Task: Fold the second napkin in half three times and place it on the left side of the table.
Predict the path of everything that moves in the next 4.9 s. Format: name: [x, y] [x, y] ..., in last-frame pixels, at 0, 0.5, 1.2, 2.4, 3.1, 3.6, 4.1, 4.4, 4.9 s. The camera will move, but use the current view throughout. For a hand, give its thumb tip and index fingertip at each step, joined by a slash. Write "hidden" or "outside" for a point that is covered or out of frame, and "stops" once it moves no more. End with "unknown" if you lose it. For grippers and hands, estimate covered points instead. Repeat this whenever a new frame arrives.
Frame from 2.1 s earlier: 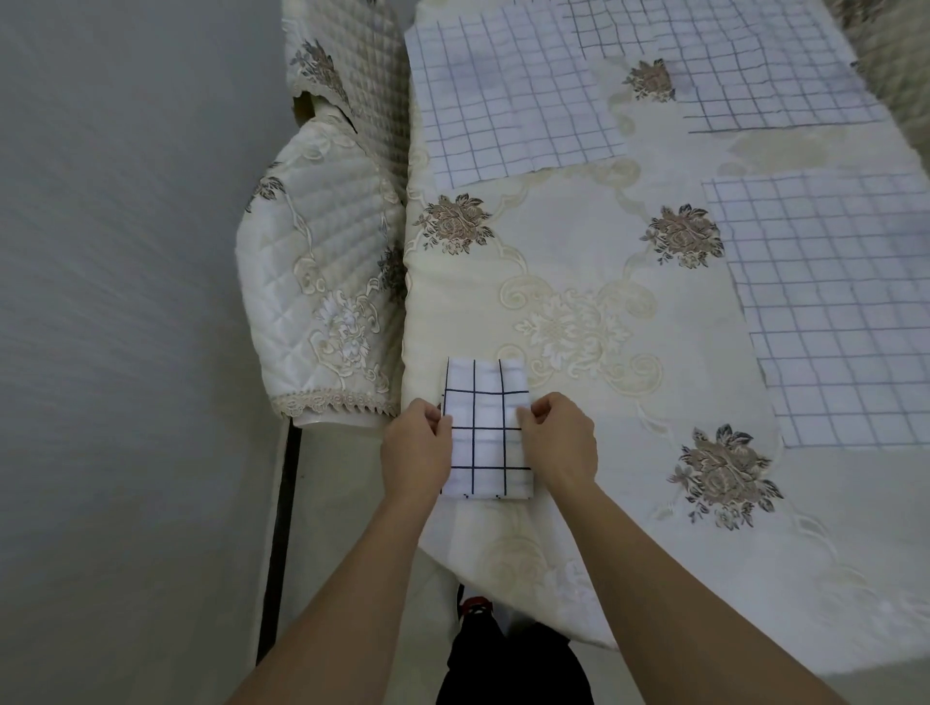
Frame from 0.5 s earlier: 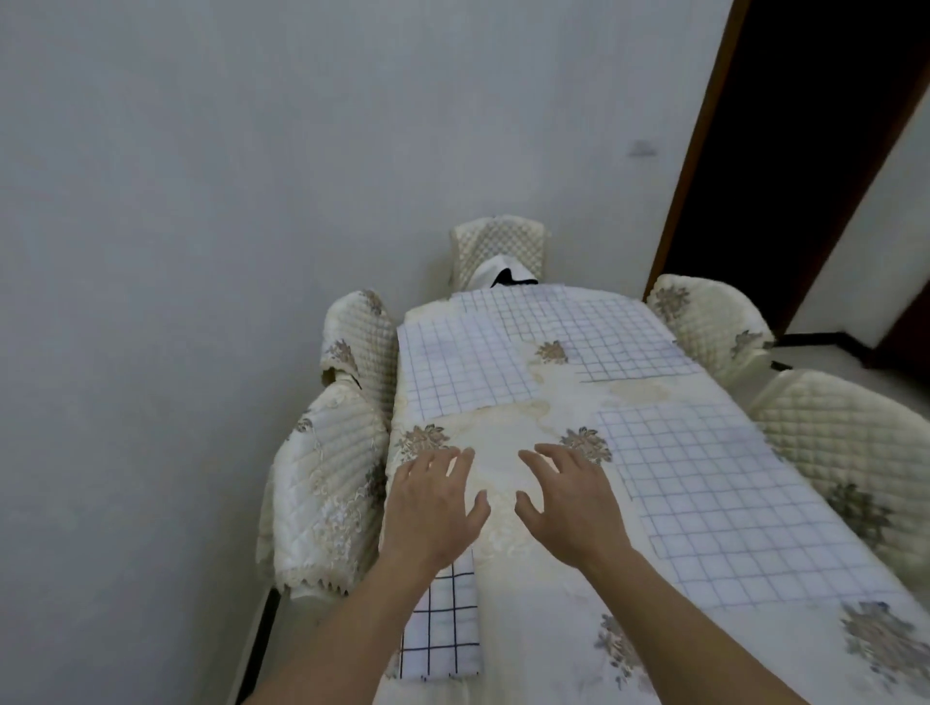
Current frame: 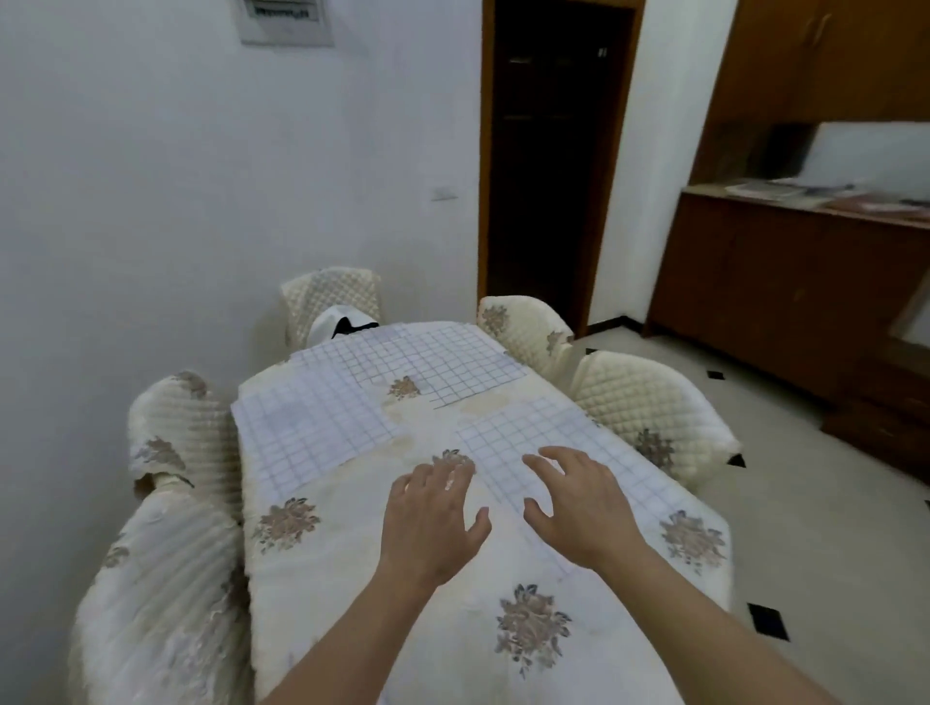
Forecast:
left hand: [485, 514]/[465, 477] [803, 568]/[776, 529] outside [858, 342]/[833, 337] [705, 306]/[684, 304] [654, 362]/[636, 369] [655, 428]/[637, 442] [658, 452]/[635, 466] [655, 456]/[637, 469]
right hand: [528, 507]/[531, 469] [917, 618]/[927, 567] outside [875, 349]/[870, 341] [701, 308]/[687, 301] [638, 344]/[616, 340] [618, 399]/[597, 401] [626, 432]/[605, 438] [633, 435]/[611, 446]

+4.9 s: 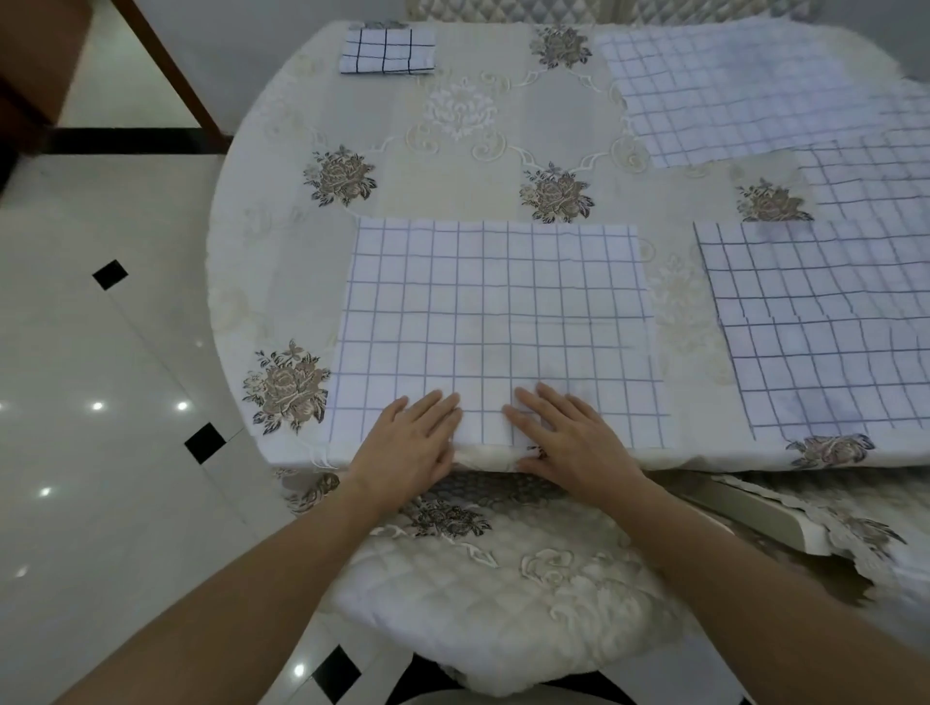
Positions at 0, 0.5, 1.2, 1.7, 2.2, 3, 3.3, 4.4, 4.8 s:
white napkin with black grid: [498, 327] [498, 327] [498, 327] [489, 358] [498, 356] [494, 344] [489, 350] stops
left hand: [450, 448]/[453, 416] [441, 431]/[454, 415] [392, 431]/[416, 414] [381, 460]/[403, 437] [377, 325]/[395, 313] [452, 318]/[448, 284] [456, 340]/[446, 300] [384, 317]/[365, 278] [493, 323]/[499, 277]
right hand: [517, 464]/[514, 409] [528, 438]/[519, 412] [583, 437]/[566, 415] [595, 464]/[575, 445] [593, 335]/[582, 330] [532, 308]/[542, 271] [516, 337]/[538, 292] [580, 312]/[600, 277] [597, 343]/[619, 307]

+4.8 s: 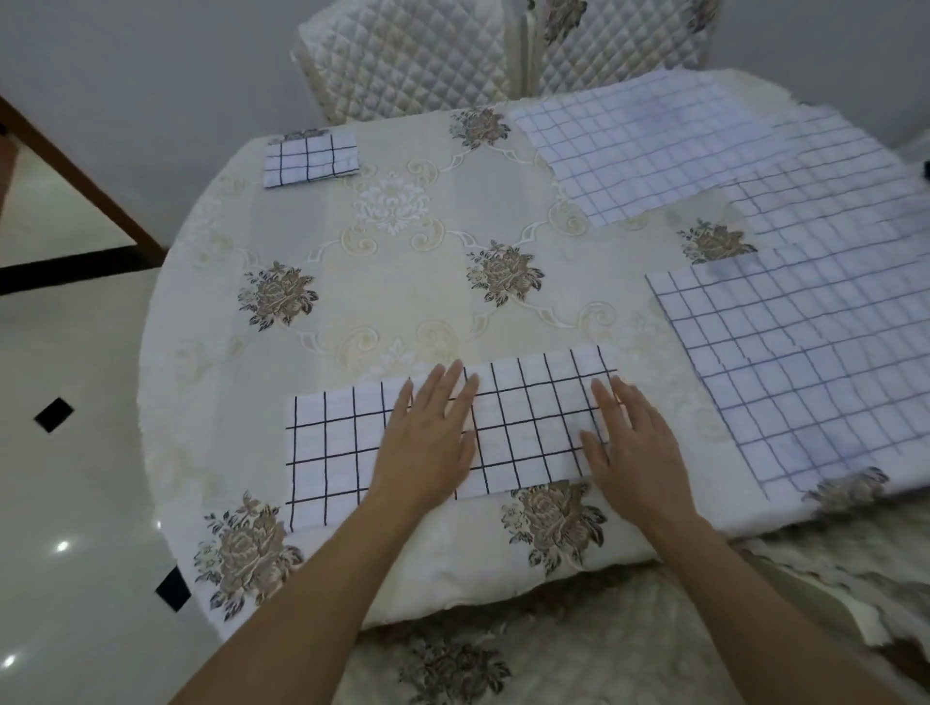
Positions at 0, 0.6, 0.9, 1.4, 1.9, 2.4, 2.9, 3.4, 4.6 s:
white napkin with black grid: [465, 436] [465, 436] [465, 436] [479, 457] [518, 441] [456, 452] [466, 451] [444, 450] [440, 452]
left hand: [471, 434]/[469, 381] [613, 418]/[645, 402] [610, 415]/[645, 401] [620, 412]/[651, 399] [677, 364]/[680, 355] [511, 376]/[521, 379] [380, 458]/[392, 459] [358, 453]/[385, 449] [422, 439]/[387, 393]
right hand: [588, 435]/[603, 391] [655, 452]/[668, 437] [627, 449]/[660, 445] [634, 418]/[645, 418] [694, 386]/[707, 416] [540, 423]/[536, 424] [409, 531]/[418, 500] [373, 542]/[402, 510] [493, 413]/[521, 360]

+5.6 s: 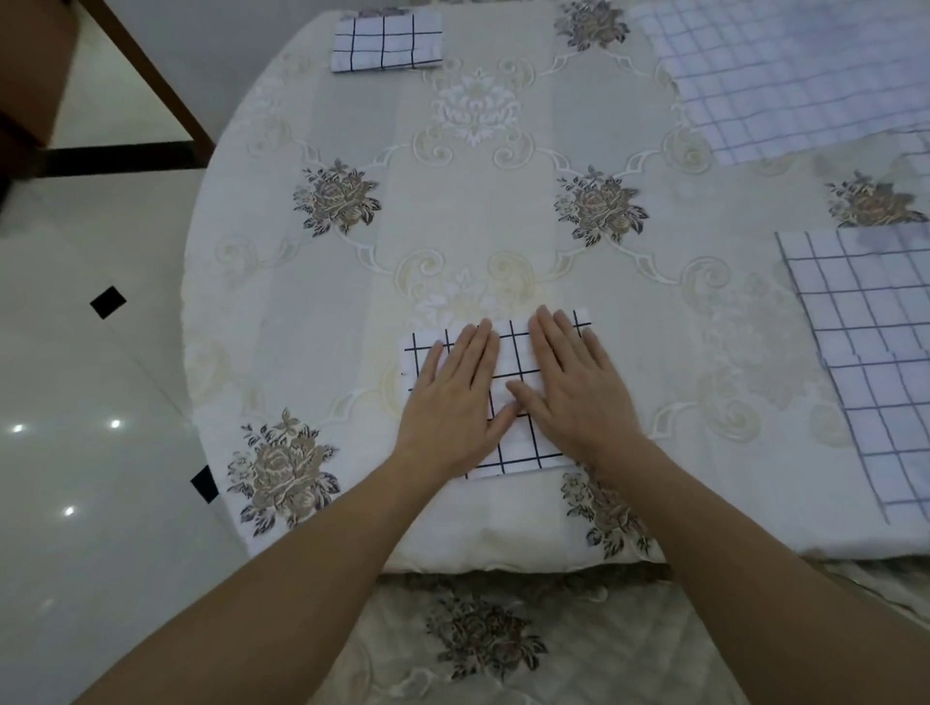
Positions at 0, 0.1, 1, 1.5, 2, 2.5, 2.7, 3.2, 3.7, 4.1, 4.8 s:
white napkin with black grid: [504, 392] [504, 392] [504, 392] [504, 392] [516, 396] [591, 397] [570, 396] [533, 413] stops
left hand: [512, 395]/[487, 337] [488, 395]/[463, 332] [522, 395]/[577, 367] [587, 388]/[626, 383] [594, 382]/[612, 372] [646, 351]/[647, 344] [624, 349]/[627, 346] [516, 383]/[535, 390] [477, 417]/[484, 412] [545, 420]/[593, 386] [515, 391]/[566, 354]
right hand: [515, 380]/[541, 324] [547, 374]/[578, 316] [629, 428]/[654, 405] [606, 425]/[633, 429] [610, 414]/[630, 426] [671, 403]/[665, 401] [652, 413]/[651, 395] [545, 467]/[571, 429] [494, 484]/[528, 463] [549, 428]/[596, 407] [527, 441]/[602, 450]

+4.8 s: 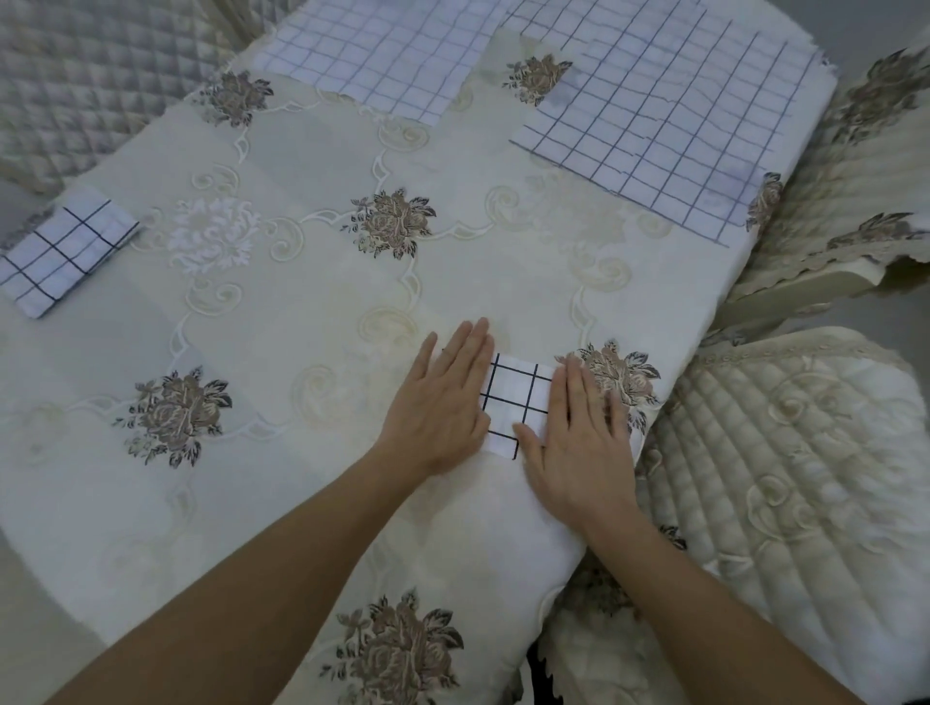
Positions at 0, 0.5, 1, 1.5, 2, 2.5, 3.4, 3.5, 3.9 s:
white napkin with black grid: [507, 406] [507, 406] [507, 408] [502, 408] [504, 403] [510, 407] [515, 426] [519, 443] [486, 672]
left hand: [481, 399]/[482, 338] [459, 391]/[443, 341] [488, 383]/[463, 337] [456, 462]/[432, 468] [481, 453]/[481, 467] [486, 447]/[485, 459] [460, 478]/[494, 483] [460, 495]/[497, 504] outside
right hand: [525, 420]/[569, 371] [532, 438]/[571, 374] [514, 429]/[522, 361] [526, 368]/[514, 347] [495, 362]/[507, 355] [507, 375]/[528, 374] [503, 355]/[524, 386] [503, 369]/[524, 397] [449, 570]/[488, 594]

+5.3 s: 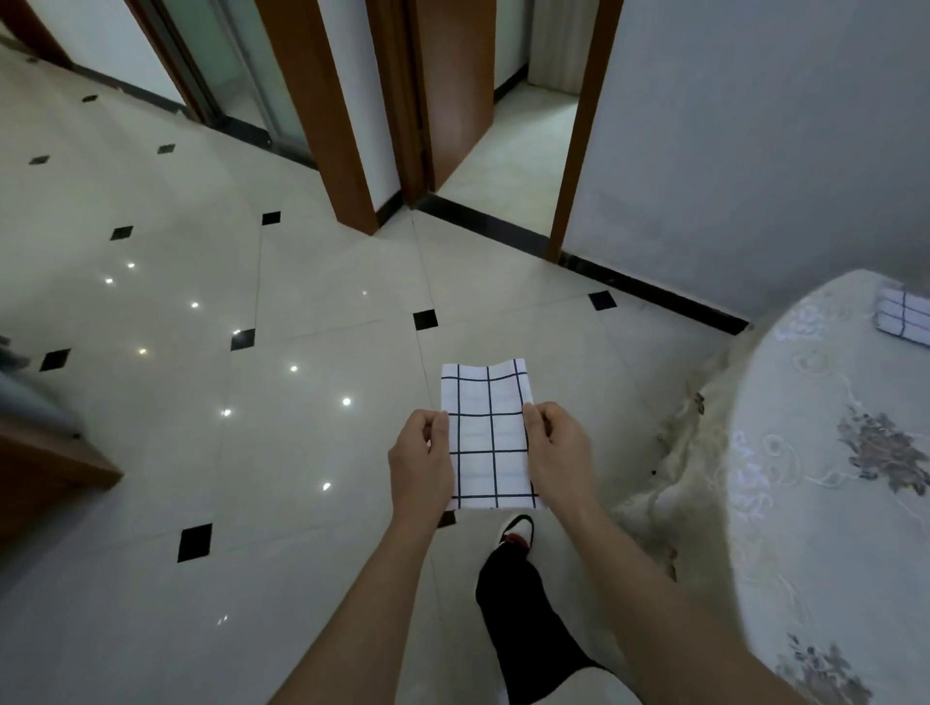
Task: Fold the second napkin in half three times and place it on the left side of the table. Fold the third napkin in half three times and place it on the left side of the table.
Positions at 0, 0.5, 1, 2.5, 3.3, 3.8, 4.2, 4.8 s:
white napkin with black grid: [488, 435] [616, 154] [747, 49] outside outside outside stops
left hand: [441, 416]/[449, 436] [544, 224]/[547, 240] [665, 177]/[663, 187] outside outside outside outside outside
right hand: [531, 409]/[523, 432] [617, 230]/[605, 250] [725, 201]/[707, 216] outside outside outside outside outside

